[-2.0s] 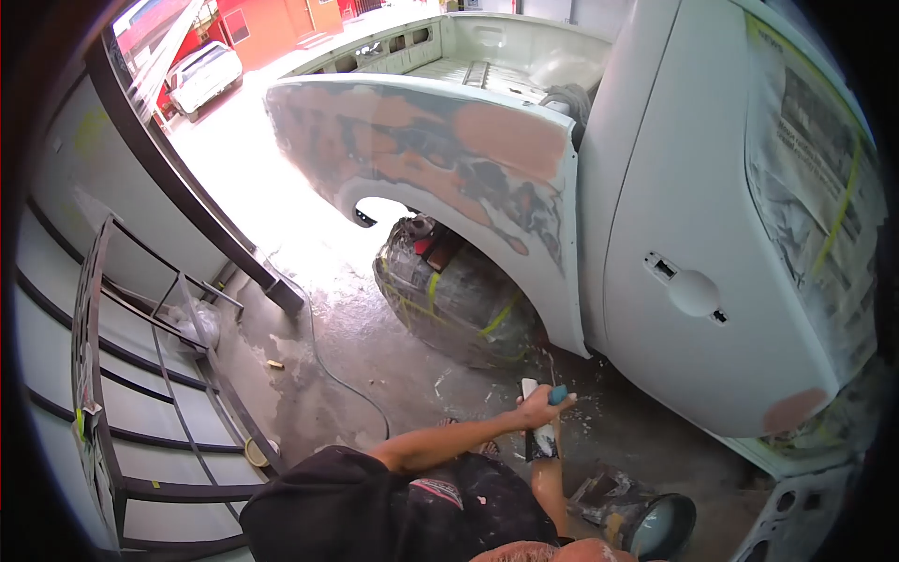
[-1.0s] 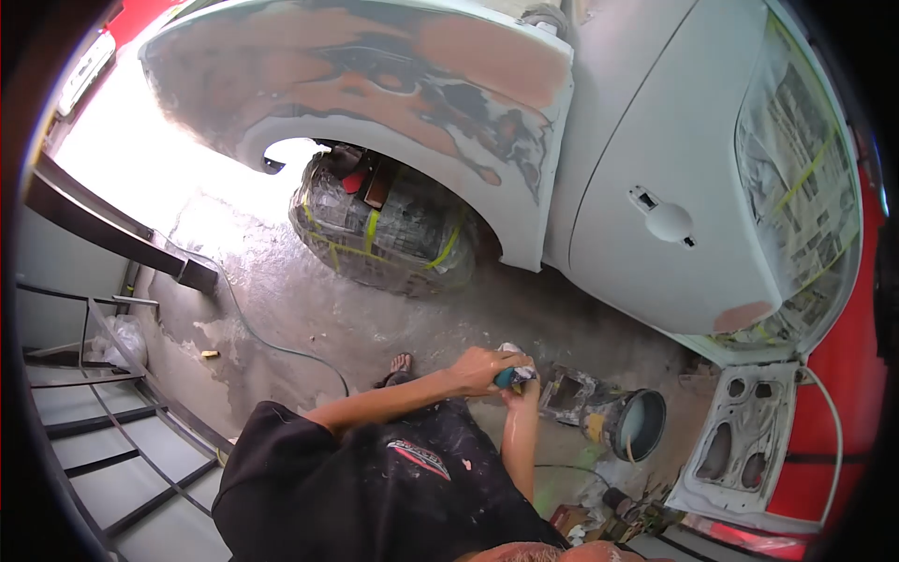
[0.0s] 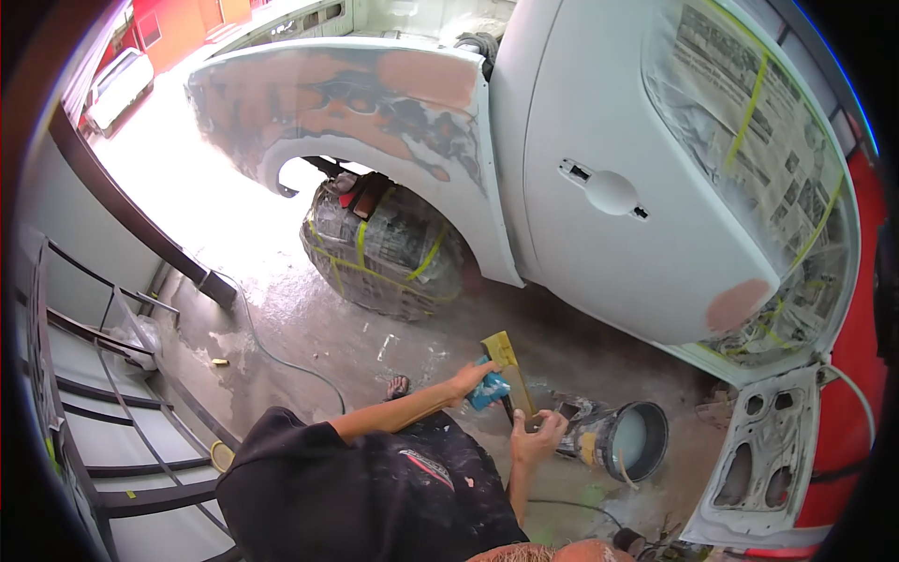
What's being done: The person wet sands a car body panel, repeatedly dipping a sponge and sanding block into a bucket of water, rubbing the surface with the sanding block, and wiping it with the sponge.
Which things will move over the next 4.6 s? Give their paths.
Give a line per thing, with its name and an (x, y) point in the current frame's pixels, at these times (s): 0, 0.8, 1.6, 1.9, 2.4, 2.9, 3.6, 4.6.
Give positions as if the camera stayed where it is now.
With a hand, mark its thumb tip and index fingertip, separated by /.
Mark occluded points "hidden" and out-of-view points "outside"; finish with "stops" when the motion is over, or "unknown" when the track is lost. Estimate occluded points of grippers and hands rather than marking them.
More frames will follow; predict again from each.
blue sponge: (487, 388) (525, 412) (542, 369) (551, 351) (566, 342) (558, 354) (623, 406) (641, 438)
sanding block with sandpaper: (510, 379) (548, 407) (567, 365) (580, 354) (591, 333) (584, 349) (639, 426) (633, 469)
left hand: (499, 367)/(501, 379) (550, 397)/(534, 400) (555, 344)/(557, 369) (569, 328)/(572, 337) (592, 313)/(577, 339) (578, 332)/(569, 332) (637, 386)/(631, 395) (642, 440)/(639, 424)
right hand: (525, 411)/(542, 415) (548, 420)/(562, 404) (571, 364)/(582, 353) (581, 352)/(593, 338) (592, 328)/(604, 310) (579, 326)/(585, 316) (652, 406)/(649, 397) (650, 463)/(642, 460)

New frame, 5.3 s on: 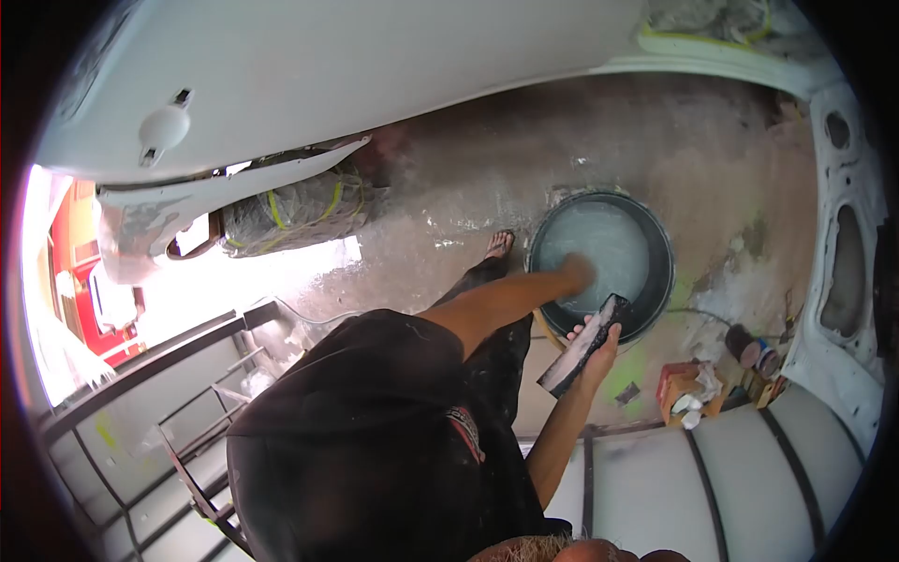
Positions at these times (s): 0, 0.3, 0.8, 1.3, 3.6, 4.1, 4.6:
blue sponge: (581, 264) (576, 258) (325, 308) (93, 241) (102, 234) stops
sanding block with sandpaper: (584, 344) (600, 339) (355, 275) hidden (109, 235) stops
left hand: (575, 290)/(578, 281) (568, 285)/(566, 244) (341, 336)/(322, 295) (94, 244)/(100, 242) stops
right hand: (619, 325)/(600, 316) (638, 316)/(610, 304) (344, 265)/(342, 273) (118, 244)/(113, 238) (114, 227)/(109, 236) (114, 226)/(107, 235) (109, 230)/(101, 239)

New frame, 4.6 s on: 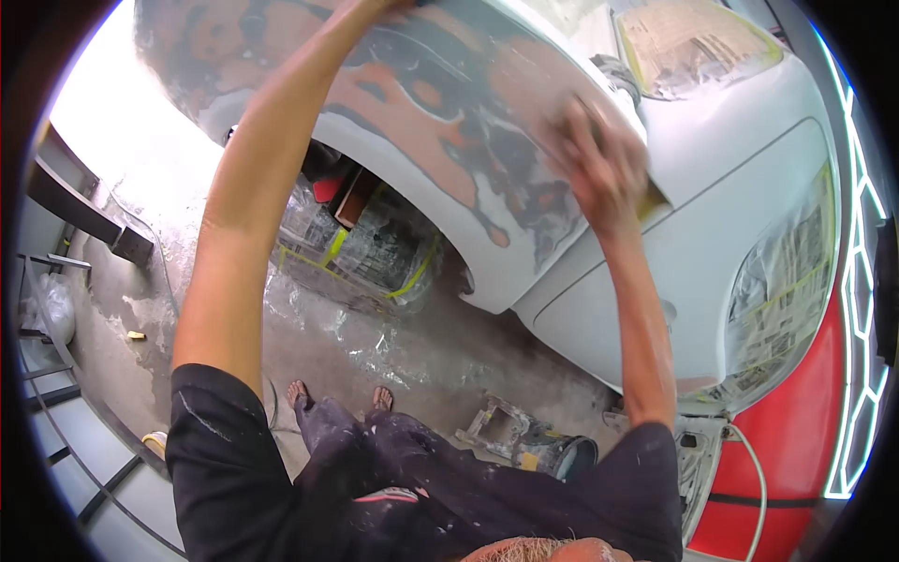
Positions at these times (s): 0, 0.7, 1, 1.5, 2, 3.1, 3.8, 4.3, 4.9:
sanding block with sandpaper: (607, 162) (603, 146) (520, 56) (510, 30) (538, 39) (547, 37) (512, 24) stops
right hand: (567, 133)/(564, 99) (577, 139)/(568, 100) (486, 39)/outside (460, 14)/outside (510, 27)/outside (512, 30)/outside (483, 18)/outside (473, 15)/outside (470, 15)/outside

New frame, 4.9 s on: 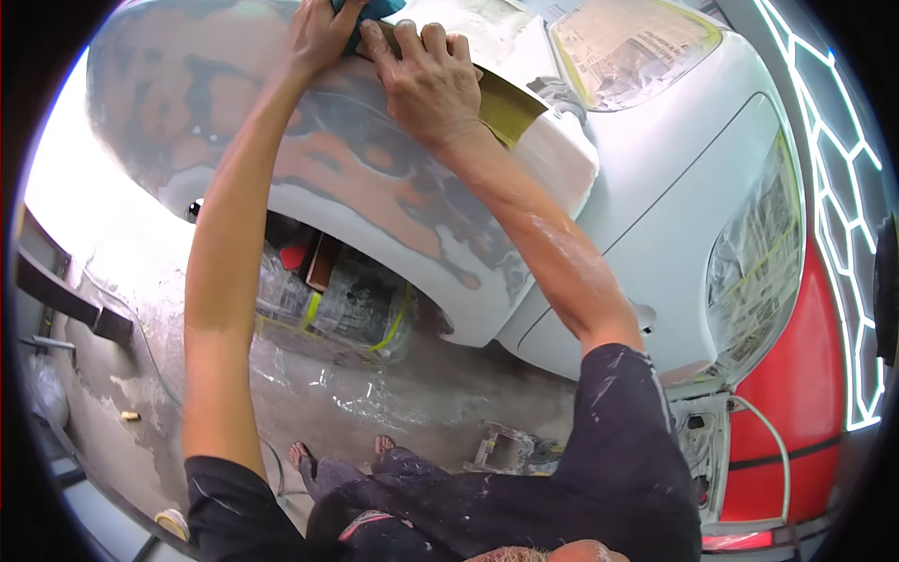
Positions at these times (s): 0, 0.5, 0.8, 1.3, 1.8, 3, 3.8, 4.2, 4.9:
blue sponge: (372, 10) (378, 16) (376, 28) (348, 48) (352, 39) (351, 42) (371, 26) (369, 20) (365, 8)
sanding block with sandpaper: (449, 79) (434, 103) (558, 219) (481, 163) (416, 115) (442, 109) (532, 180) (483, 114) (579, 187)
right hand: (407, 69)/(386, 30) (407, 99)/(378, 65) (527, 204)/(510, 178) (438, 160)/(417, 127) (370, 123)/(347, 86) (410, 109)/(379, 74) (501, 167)/(488, 133) (443, 109)/(423, 67) (545, 175)/(535, 139)

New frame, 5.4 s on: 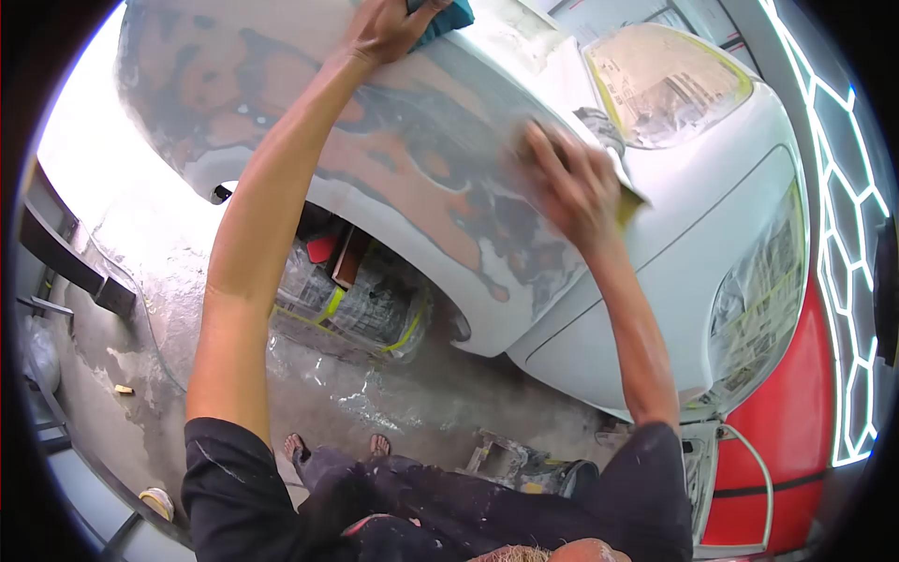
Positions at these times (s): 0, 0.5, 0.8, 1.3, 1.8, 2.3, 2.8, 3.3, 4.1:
blue sponge: (444, 18) (443, 28) (445, 15) (446, 16) (442, 12) (440, 2) (521, 107) (573, 353) (459, 423)
sanding block with sandpaper: (576, 171) (539, 148) (528, 133) (553, 190) (572, 222) (559, 200) (512, 470) (486, 445) (497, 466)
left hand: outside outside/(431, 2) outside outside outside (469, 10)/(444, 5) (527, 114)/(557, 85) (578, 347)/(587, 334) (468, 434)/(459, 421)
right hand: (543, 166)/(534, 130) (501, 142)/(491, 104) (494, 127)/(477, 88) (524, 185)/(513, 150) (540, 210)/(531, 179) (524, 185)/(525, 147) (508, 481)/(517, 473) (486, 421)/(478, 427) (512, 447)/(493, 441)

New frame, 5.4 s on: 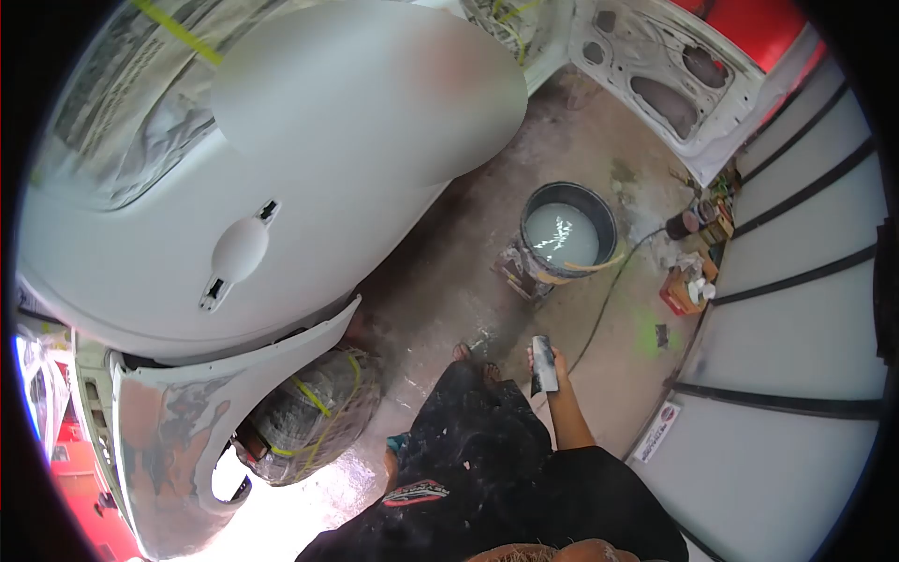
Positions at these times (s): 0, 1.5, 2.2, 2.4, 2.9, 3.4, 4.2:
blue sponge: (396, 444) hidden (558, 233) (506, 231) (185, 448) (124, 409) (259, 380)
sanding block with sandpaper: (544, 365) (577, 263) (578, 239) (586, 227) (469, 279) (413, 325) (397, 349)
left hand: (410, 446)/(395, 445) (548, 256)/(541, 251) (558, 247)/(549, 241) (511, 242)/(501, 236) (187, 438)/(182, 445) (119, 394)/(105, 395) (262, 371)/(252, 370)
right hand: (549, 344)/(530, 345) (574, 241)/(571, 251) (570, 220)/(562, 234) (581, 206)/(569, 219) (464, 252)/(475, 264) (395, 301)/(401, 311) (369, 336)/(375, 350)

